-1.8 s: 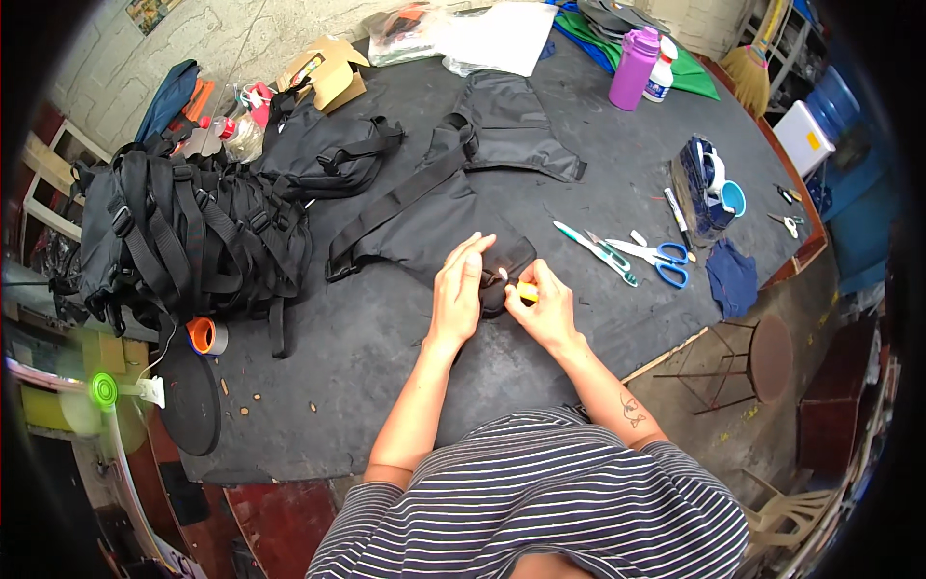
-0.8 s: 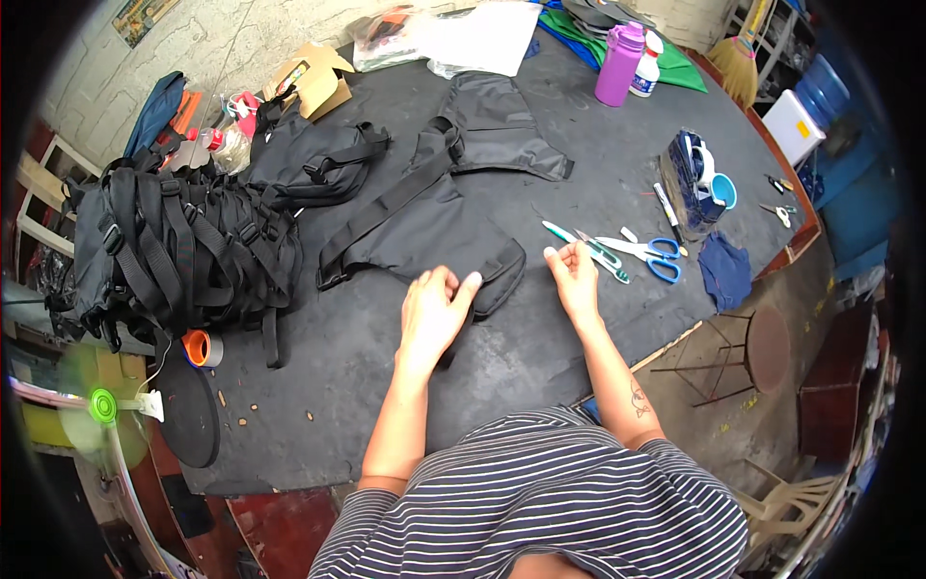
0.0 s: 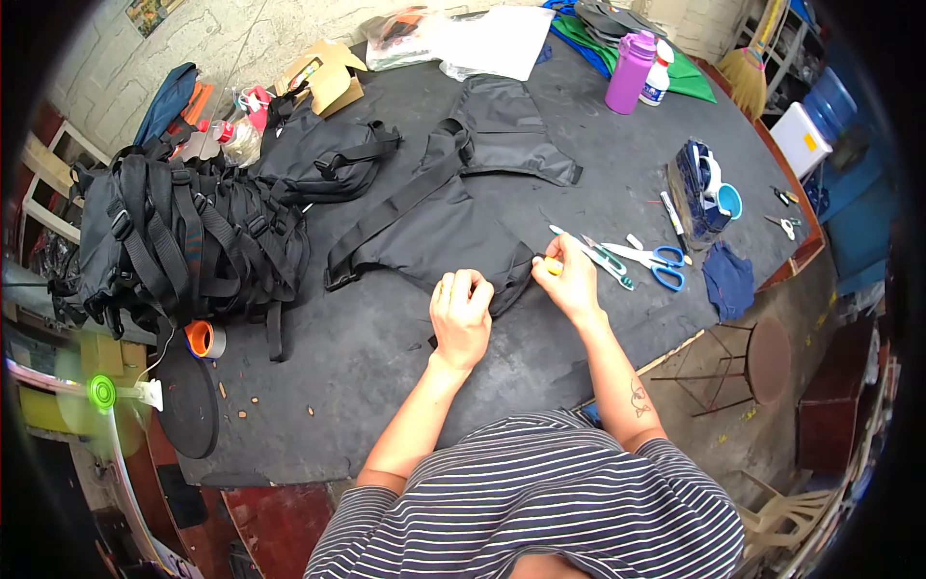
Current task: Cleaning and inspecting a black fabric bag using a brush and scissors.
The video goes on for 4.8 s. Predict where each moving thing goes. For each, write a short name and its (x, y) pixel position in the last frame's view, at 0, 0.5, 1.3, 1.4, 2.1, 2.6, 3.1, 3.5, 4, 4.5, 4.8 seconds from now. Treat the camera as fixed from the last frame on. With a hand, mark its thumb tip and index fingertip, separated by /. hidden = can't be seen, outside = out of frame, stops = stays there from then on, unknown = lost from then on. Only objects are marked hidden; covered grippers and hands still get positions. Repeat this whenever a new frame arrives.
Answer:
yellow lighter: (553, 266) (525, 301) (576, 249) (572, 249) (546, 251) (549, 237) (548, 249) (552, 209) hidden hidden hidden
left hand: (480, 295)/(485, 291) (475, 293)/(476, 288) (492, 165)/(543, 186) (492, 164)/(543, 181) (506, 158)/(552, 179) (505, 190)/(523, 190) (507, 191)/(525, 195) (510, 222)/(521, 242) (510, 243)/(510, 268) stops
right hand: (538, 262)/(555, 255) (511, 304)/(529, 291) (552, 234)/(568, 229) (554, 231)/(572, 226) (531, 255)/(543, 253) (529, 237)/(548, 225) (528, 245)/(549, 232) (538, 213)/(555, 205) (552, 197)/(565, 197) (535, 232)/(548, 221) (533, 225)/(546, 215)

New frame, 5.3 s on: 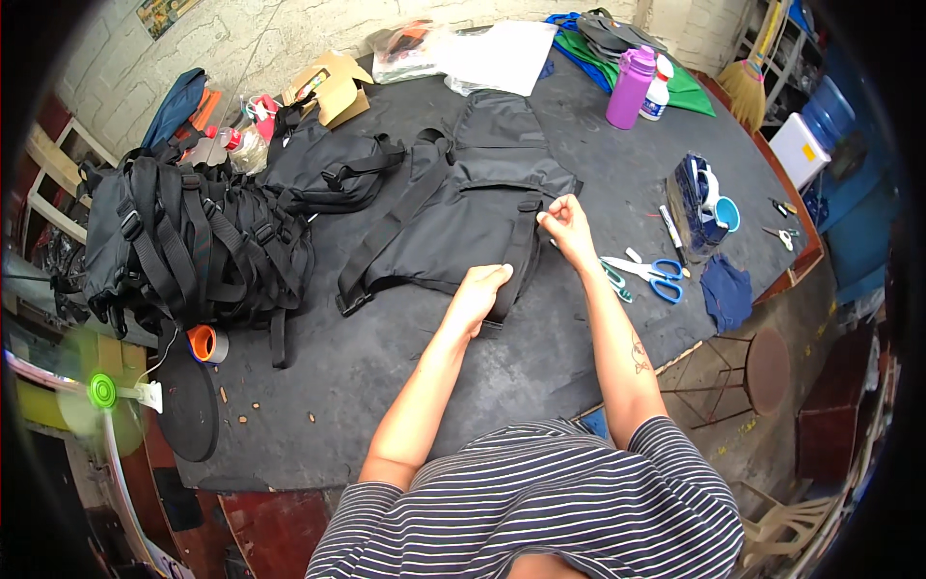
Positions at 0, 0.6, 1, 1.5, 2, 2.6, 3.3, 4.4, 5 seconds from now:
yellow lighter: hidden hidden (581, 244) hidden hidden hidden (576, 303) stops
black sling bag with buckled straps: (447, 237) (452, 237) (451, 237) (445, 238) (446, 237) (436, 237) (421, 254) (416, 266) (424, 245)
left hand: (510, 266)/(513, 286) (537, 279)/(524, 278) (530, 260)/(548, 279) (524, 263)/(520, 255) (524, 263)/(519, 255) (512, 245)/(526, 270) (404, 302)/(431, 318) (362, 305)/(366, 297) (409, 259)/(368, 224)
right hand: (538, 216)/(552, 210) (551, 244)/(568, 240) (572, 237)/(572, 228) (559, 237)/(571, 243) (555, 245)/(572, 245) (548, 262)/(557, 262) (559, 305)/(578, 287) (471, 282)/(462, 237) (489, 312)/(493, 290)

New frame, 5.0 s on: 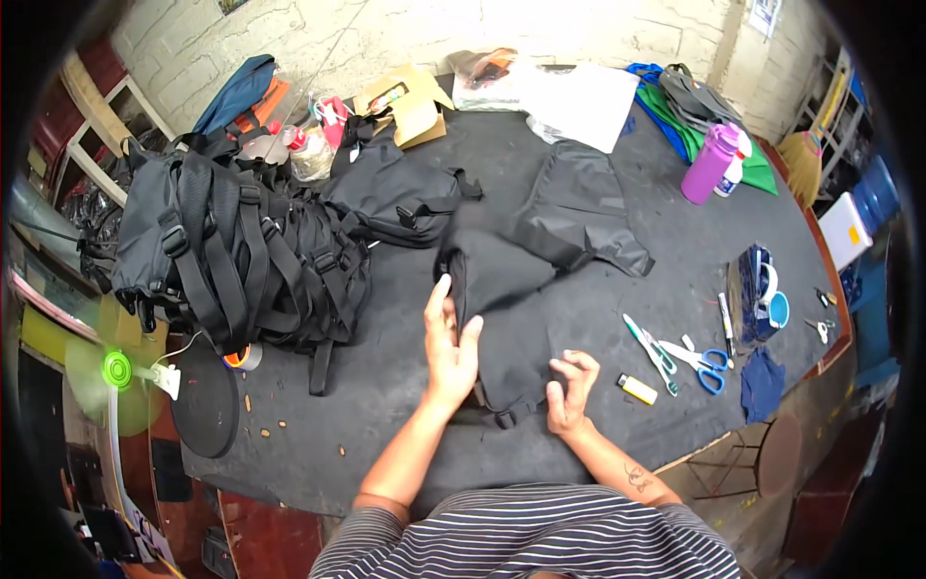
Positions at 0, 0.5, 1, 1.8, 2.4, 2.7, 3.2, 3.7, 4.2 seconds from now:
yellow lighter: (637, 388) (637, 388) (637, 388) (637, 388) (594, 317) (464, 227) hidden hidden hidden
black sling bag with buckled straps: (499, 311) (376, 157) (384, 158) stops
black zippered bag without straps: (579, 210) (579, 210) (583, 208) (583, 194) (498, 328) stops
left hand: (481, 322)/(444, 278) (369, 182)/(343, 170) (549, 244)/(520, 211) (576, 201)/(554, 176) (382, 257)/(376, 245) (408, 240)/(392, 218) (406, 231)/(396, 210) (375, 238)/(384, 229) (392, 295)/(382, 286)
right hand: (547, 383)/(555, 363) (544, 361)/(547, 347) (600, 407)/(616, 373) (608, 399)/(629, 366) (567, 318)/(583, 292) (439, 232)/(454, 218) (433, 227)/(442, 235) (417, 215)/(438, 206) (428, 207)/(447, 200)

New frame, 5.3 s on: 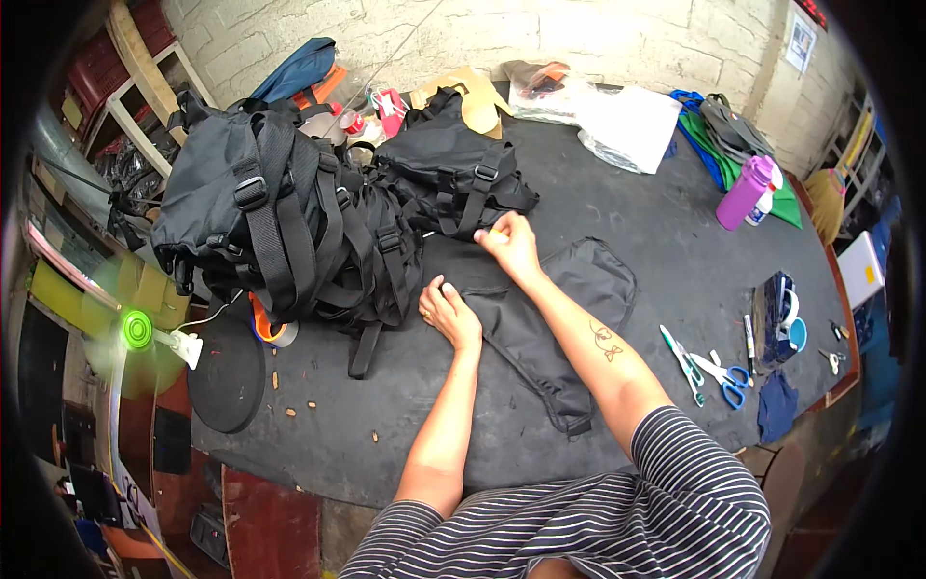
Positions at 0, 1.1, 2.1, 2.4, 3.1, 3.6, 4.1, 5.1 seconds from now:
yellow lighter: hidden hidden (464, 211) (473, 222) (601, 265) (731, 369) (737, 361) (737, 361)
black zippered bag without straps: (544, 331) (544, 331) (544, 331) (544, 331) (544, 331) (550, 304) (574, 314) (605, 331)
green-handled thread snips: (689, 363) (689, 363) (689, 363) (689, 363) (689, 363) (689, 363) (690, 360) (672, 320)
left hand: (448, 285)/(441, 277) (447, 286)/(440, 279) (452, 226)/(443, 220) (452, 219)/(440, 214) (463, 280)/(452, 266) (604, 323)/(596, 292) (596, 366)/(604, 341) (612, 323)/(609, 320)
right hand: (478, 236)/(500, 232) (509, 161)/(528, 171) (466, 214)/(477, 187) (469, 230)/(481, 195) (578, 265)/(605, 246) (718, 360)/(732, 355) (687, 371)/(693, 359) (652, 330)/(655, 309)

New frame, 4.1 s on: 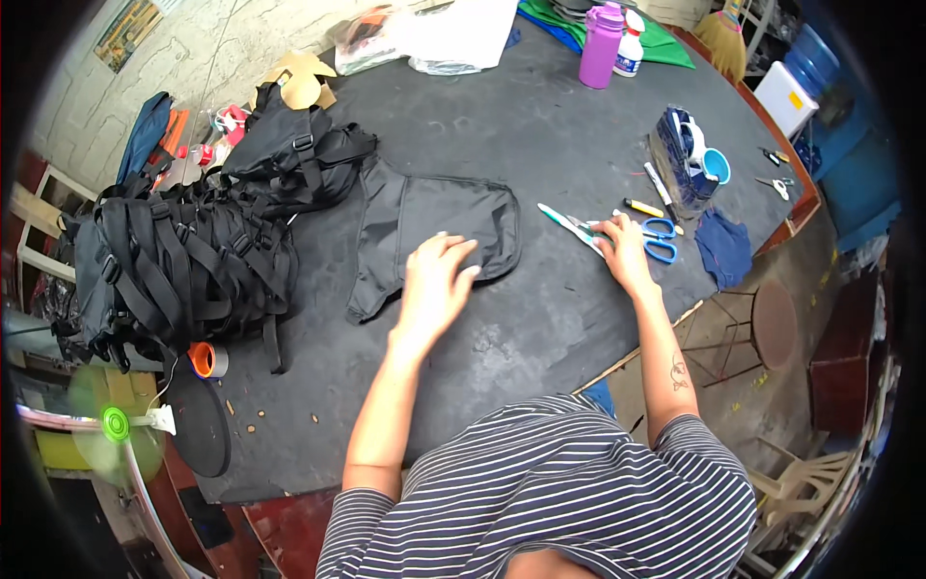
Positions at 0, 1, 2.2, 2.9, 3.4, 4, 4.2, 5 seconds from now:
black zippered bag without straps: (431, 232) (448, 236) (472, 178) (471, 177) (474, 181) (478, 199) (451, 209) (419, 272)
green-handled thread snips: (590, 230) (503, 196) (492, 185) (488, 190) (490, 196) (518, 134) (577, 156) (528, 244)
left hand: (473, 273)/(470, 245) (441, 225)/(438, 224) (467, 186)/(463, 170) (468, 190)/(466, 174) (467, 192)/(465, 177) (525, 232)/(514, 211) (532, 247)/(525, 235) (507, 292)/(502, 300)
right hand: (597, 243)/(599, 229) (502, 215)/(497, 192) (520, 201)/(513, 163) (511, 198)/(511, 169) (515, 203)/(512, 179) (512, 165)/(544, 161) (533, 178)/(562, 182) (515, 264)/(521, 262)

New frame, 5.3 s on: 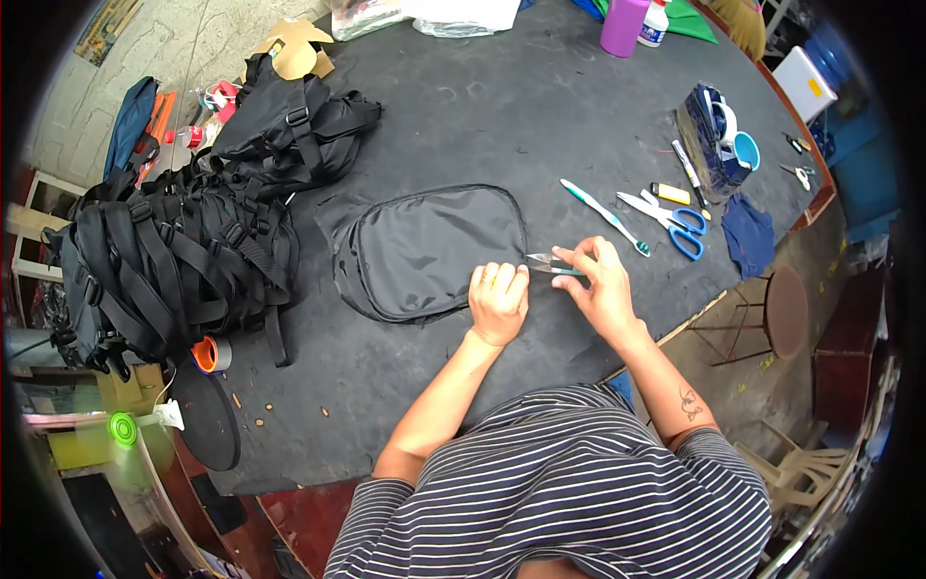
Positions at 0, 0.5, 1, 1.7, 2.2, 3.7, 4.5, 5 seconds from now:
black zippered bag without straps: (430, 253) (429, 253) (429, 252) (425, 255) (425, 255) (519, 138) (501, 139) (511, 138)
green-handled thread snips: (554, 263) (547, 263) (569, 225) (561, 230) (542, 240) (601, 120) (557, 162) (571, 154)
left hand: (525, 270)/(520, 282) (524, 272)/(521, 281) (529, 268)/(525, 263) (507, 237)/(504, 229) (505, 240)/(498, 229) (537, 167)/(534, 154) (505, 152)/(503, 147) (520, 152)/(518, 142)
right hand: (561, 280)/(561, 251) (551, 274)/(552, 255) (545, 241)/(557, 229) (561, 242)/(563, 223) (548, 247)/(549, 233) (551, 150)/(549, 118) (540, 183)/(547, 143) (587, 170)/(592, 139)

